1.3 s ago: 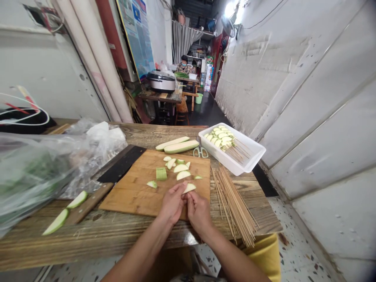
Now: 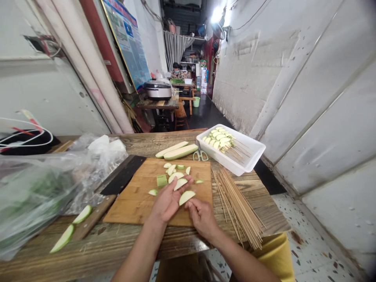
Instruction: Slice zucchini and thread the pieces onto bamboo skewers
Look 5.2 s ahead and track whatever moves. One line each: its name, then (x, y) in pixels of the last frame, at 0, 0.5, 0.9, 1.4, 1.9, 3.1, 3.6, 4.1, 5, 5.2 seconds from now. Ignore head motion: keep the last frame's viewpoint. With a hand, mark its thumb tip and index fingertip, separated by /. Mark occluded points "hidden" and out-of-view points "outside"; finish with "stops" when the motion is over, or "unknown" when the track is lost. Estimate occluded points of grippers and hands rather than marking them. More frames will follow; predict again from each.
half-moon zucchini slice: (187, 197) (187, 197) (188, 197) (187, 198) (185, 200) (191, 192) (191, 192) (192, 191) (188, 197) (188, 196)
half-moon zucchini slice: (180, 183) (183, 183) (183, 183) (183, 191) (180, 192) (188, 185) (189, 184) (190, 183) (184, 190) (183, 189)
half-moon zucchini slice: (175, 176) (175, 176) (175, 176) (177, 178) (174, 181) (189, 177) (190, 176) (190, 176) (178, 182) (177, 181)
half-moon zucchini slice: hidden hidden hidden hidden hidden hidden (165, 179) (169, 175) (170, 167) (173, 167)
bamboo skewer: (189, 201) (185, 191) (185, 190) (185, 195) (183, 196) (190, 189) (191, 189) (191, 188) (186, 194) (185, 193)
left hand: (178, 178)/(184, 175) (180, 177)/(187, 176) (179, 179)/(187, 178) (167, 177)/(180, 174) (167, 173)/(178, 174) (168, 185)/(168, 174) (168, 183)/(167, 172) (170, 183)/(169, 168) (165, 167)/(174, 164) (167, 168)/(176, 162)
right hand: (189, 204)/(185, 212) (190, 203)/(186, 212) (190, 204)/(186, 212) (190, 203)/(186, 212) (188, 205)/(184, 214) (193, 199)/(189, 206) (193, 198)/(189, 206) (194, 198)/(191, 206) (190, 203)/(187, 211) (189, 202)/(186, 210)

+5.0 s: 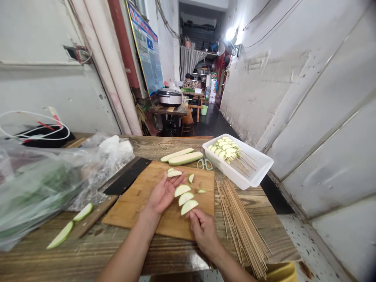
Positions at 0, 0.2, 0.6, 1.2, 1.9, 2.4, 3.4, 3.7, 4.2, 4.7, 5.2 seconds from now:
half-moon zucchini slice: (175, 173) (176, 173) (176, 173) (176, 174) (176, 173) (176, 174) (176, 176) (176, 176) (175, 178) (177, 179) (178, 180)
left hand: (169, 172)/(179, 170) (171, 173)/(180, 169) (170, 174)/(179, 167) (171, 174)/(180, 167) (171, 173)/(180, 167) (172, 172)/(181, 169) (174, 175)/(178, 171) (174, 176)/(178, 171) (172, 175)/(177, 173) (175, 177)/(180, 173) (176, 178)/(181, 174)

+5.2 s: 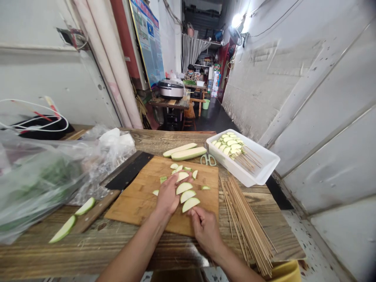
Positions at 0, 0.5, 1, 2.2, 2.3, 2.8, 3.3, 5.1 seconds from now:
left hand: (180, 174)/(185, 171) (182, 174)/(186, 171) (182, 175)/(187, 173) (183, 175)/(188, 173) (183, 175)/(188, 173) (183, 175)/(188, 173) (178, 173)/(184, 170) (134, 211)/(124, 195)

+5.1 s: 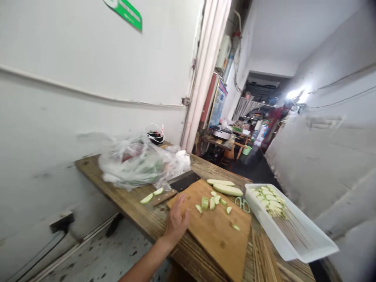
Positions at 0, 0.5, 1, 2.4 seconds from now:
left hand: (189, 209)/(188, 196) (179, 221)/(180, 207) (184, 223)/(184, 214) (185, 225)/(185, 215)

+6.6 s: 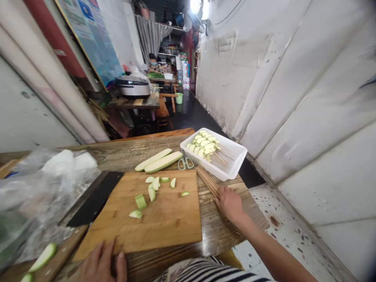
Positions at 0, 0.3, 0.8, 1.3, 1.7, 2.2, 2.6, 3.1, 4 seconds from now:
half-moon zucchini slice: hidden hidden hidden hidden hidden (147, 188) (150, 179) (136, 222) (132, 210)
bamboo skewer: hidden hidden hidden hidden hidden (216, 198) (192, 204) (171, 229) (159, 237)
left hand: (123, 253)/(116, 234) (123, 248)/(116, 234) (156, 197)/(150, 191) (160, 186)/(152, 181) (151, 191)/(149, 194) (150, 191)/(147, 189) (150, 183)/(151, 181) (138, 216)/(138, 219) (130, 204)/(136, 203)
right hand: (217, 198)/(221, 193) (217, 195)/(219, 196) (213, 196)/(218, 199) (210, 198)/(216, 200) (213, 199)/(214, 203) (219, 201)/(217, 203) (203, 212)/(199, 214) (195, 242)/(183, 235) (175, 249)/(158, 242)

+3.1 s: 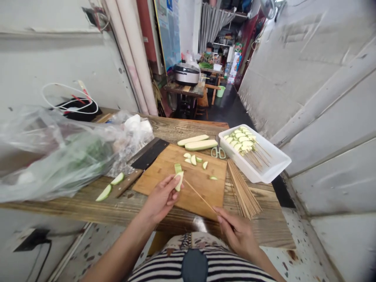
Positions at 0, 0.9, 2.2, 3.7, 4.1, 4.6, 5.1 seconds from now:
half-moon zucchini slice: (179, 182) (179, 172) (181, 175) (193, 149) (192, 151) stops
bamboo skewer: (203, 200) (197, 199) (200, 197) (205, 182) (203, 181) (202, 176) (202, 175)
left hand: (182, 177)/(180, 181) (178, 166)/(182, 167) (180, 169)/(183, 167) (192, 145)/(198, 143) (191, 147)/(197, 146) (192, 148)/(196, 146) (194, 149)/(198, 147)
right hand: (221, 220)/(212, 209) (208, 214)/(196, 203) (210, 212)/(198, 201) (207, 185)/(199, 178) (205, 185)/(196, 179) (202, 176)/(192, 167) (202, 174)/(193, 165)

